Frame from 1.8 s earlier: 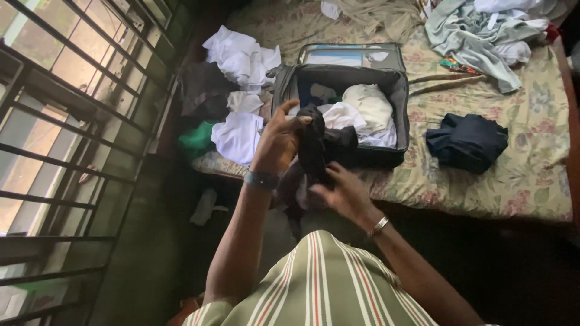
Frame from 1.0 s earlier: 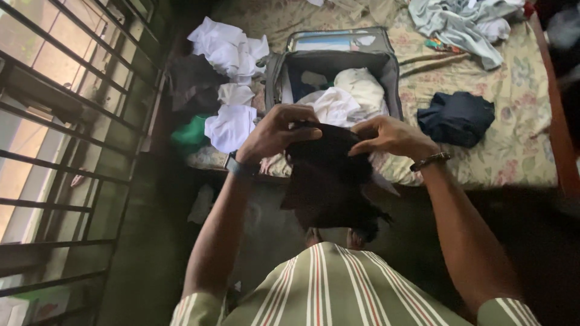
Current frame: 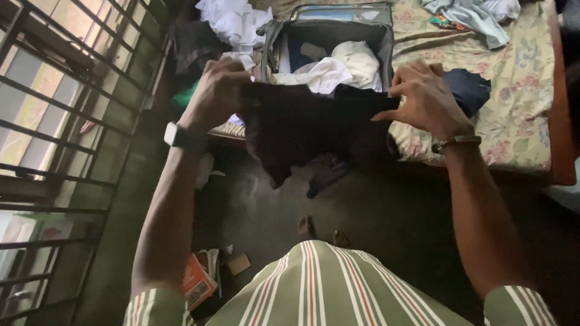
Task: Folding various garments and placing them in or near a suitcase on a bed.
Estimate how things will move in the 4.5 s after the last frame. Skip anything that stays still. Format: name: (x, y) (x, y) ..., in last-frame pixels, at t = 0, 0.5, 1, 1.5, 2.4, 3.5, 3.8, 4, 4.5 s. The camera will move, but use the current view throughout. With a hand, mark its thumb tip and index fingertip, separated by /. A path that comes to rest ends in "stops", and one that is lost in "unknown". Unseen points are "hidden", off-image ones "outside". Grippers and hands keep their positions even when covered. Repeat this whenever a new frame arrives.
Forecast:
dark brown shorts: (317, 129) (269, 132) (279, 161) (294, 165) (313, 159) (326, 178) (324, 174) (320, 192) (312, 185)
left hand: (261, 102)/(255, 92) (266, 94)/(260, 78) (290, 121)/(295, 103) (278, 119)/(283, 108) (251, 109)/(252, 111) (286, 173)/(295, 161) (293, 182)/(298, 176) (293, 186)/(296, 183) (292, 179)/(264, 150)
right hand: (374, 127)/(392, 99) (353, 129)/(360, 104) (306, 168)/(305, 132) (344, 147)/(339, 134) (382, 116)/(377, 122) (378, 151)/(366, 150) (365, 192)/(372, 165) (367, 195)/(353, 181) (332, 182)/(369, 149)

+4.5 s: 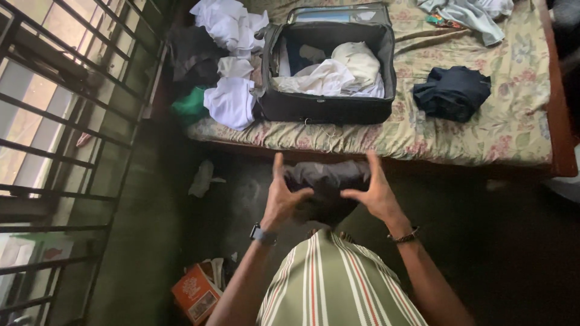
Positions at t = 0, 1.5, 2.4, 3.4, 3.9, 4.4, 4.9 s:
dark brown shorts: (326, 188) (336, 186) (355, 179) (328, 169) (326, 158) (325, 178) (279, 156)
left hand: (306, 184)/(275, 155) (301, 182)/(297, 166) (297, 158)/(296, 147) (314, 169)/(322, 168) (341, 195)/(337, 188) (300, 181)/(306, 167) (293, 180)/(288, 169)
right hand: (346, 185)/(383, 150) (348, 181)/(393, 155) (383, 179)/(385, 169) (357, 190)/(344, 188) (332, 200)/(327, 181) (354, 174)/(338, 172) (302, 184)/(320, 156)

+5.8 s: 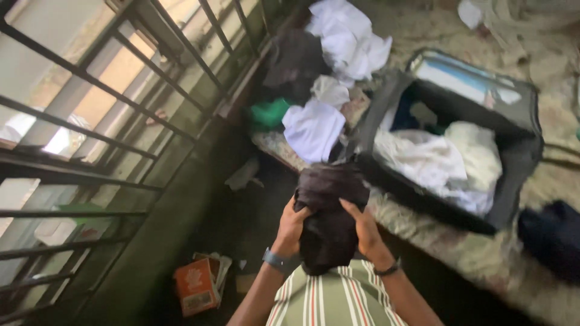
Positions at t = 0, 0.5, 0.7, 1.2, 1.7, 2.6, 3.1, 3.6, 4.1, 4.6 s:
dark brown shorts: (328, 213) (286, 124) (278, 106) (271, 97) (276, 98) (278, 94) stops
small white briefs: (439, 159) (439, 159) (439, 159) (439, 159) (439, 159) (439, 159) (420, 160) (444, 163) (507, 150) (530, 169)
left hand: (315, 208)/(314, 193) (280, 134)/(275, 128) (270, 116)/(267, 113) (270, 107)/(280, 110) (279, 110)/(266, 110) (413, 182)/(416, 176) (415, 184)/(413, 180) (468, 167)/(471, 174) (510, 176)/(497, 150) (513, 137)/(497, 119)
right hand: (347, 203)/(343, 194) (306, 138)/(314, 127) (294, 114)/(300, 97) (289, 117)/(290, 97) (300, 101)/(307, 84) (426, 191)/(436, 182) (448, 174)/(453, 170) (468, 172)/(445, 165) (562, 162)/(533, 153) outside

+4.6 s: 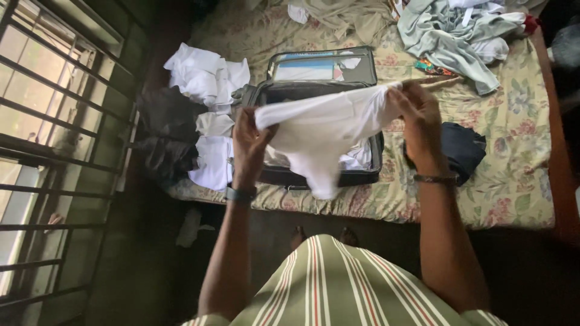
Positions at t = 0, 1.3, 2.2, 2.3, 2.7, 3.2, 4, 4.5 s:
small white briefs: (324, 131) (340, 152) (289, 161) (298, 166) (280, 163) (220, 140) (209, 119) (209, 119)
left hand: (276, 123)/(264, 114) (339, 138)/(343, 132) (267, 162)/(273, 157) (278, 164)/(284, 161) (267, 164)/(262, 156) (210, 143)/(208, 137) (202, 132)/(207, 129) (262, 134)/(266, 133)
right hand: (393, 93)/(388, 93) (348, 152)/(325, 152) (317, 143)/(311, 152) (306, 151)/(300, 153) (285, 147)/(284, 150) (229, 127)/(230, 129) (218, 116)/(222, 115) (272, 131)/(272, 129)

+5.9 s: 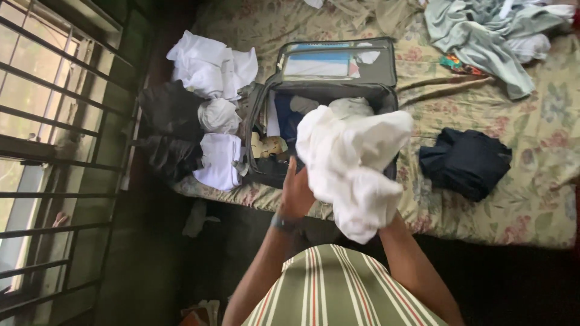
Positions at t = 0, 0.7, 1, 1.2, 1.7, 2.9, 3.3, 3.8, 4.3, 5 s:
white boxer shorts: (352, 168) (316, 225) (287, 247) (276, 263) outside outside outside outside outside outside
left hand: (300, 161)/(323, 156) (272, 214)/(282, 196) (264, 255)/(270, 240) (269, 285)/(275, 271) outside outside (265, 303)/(261, 299) outside outside outside
right hand: (356, 158)/(347, 152) (341, 228)/(348, 213) (306, 298)/(321, 280) (282, 317)/(297, 305) outside outside outside outside outside outside

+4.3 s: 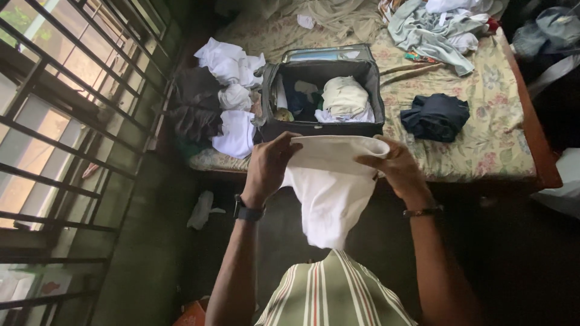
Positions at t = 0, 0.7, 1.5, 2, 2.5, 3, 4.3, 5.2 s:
white boxer shorts: (331, 181) (336, 192) (343, 167) (323, 222) (328, 206) (324, 218) (308, 198) (262, 161)
left hand: (299, 145)/(302, 140) (336, 142)/(327, 137) (328, 158)/(322, 157) (305, 193)/(298, 187) (311, 214)/(317, 202) (318, 190)/(326, 186) (293, 183)/(280, 168) (260, 164)/(240, 158)
right hand: (357, 162)/(356, 148) (355, 145)/(346, 139) (358, 162)/(349, 148) (342, 228)/(333, 220) (365, 149)/(334, 161) (319, 221)/(323, 169) (321, 187)/(325, 169) (295, 164)/(279, 173)

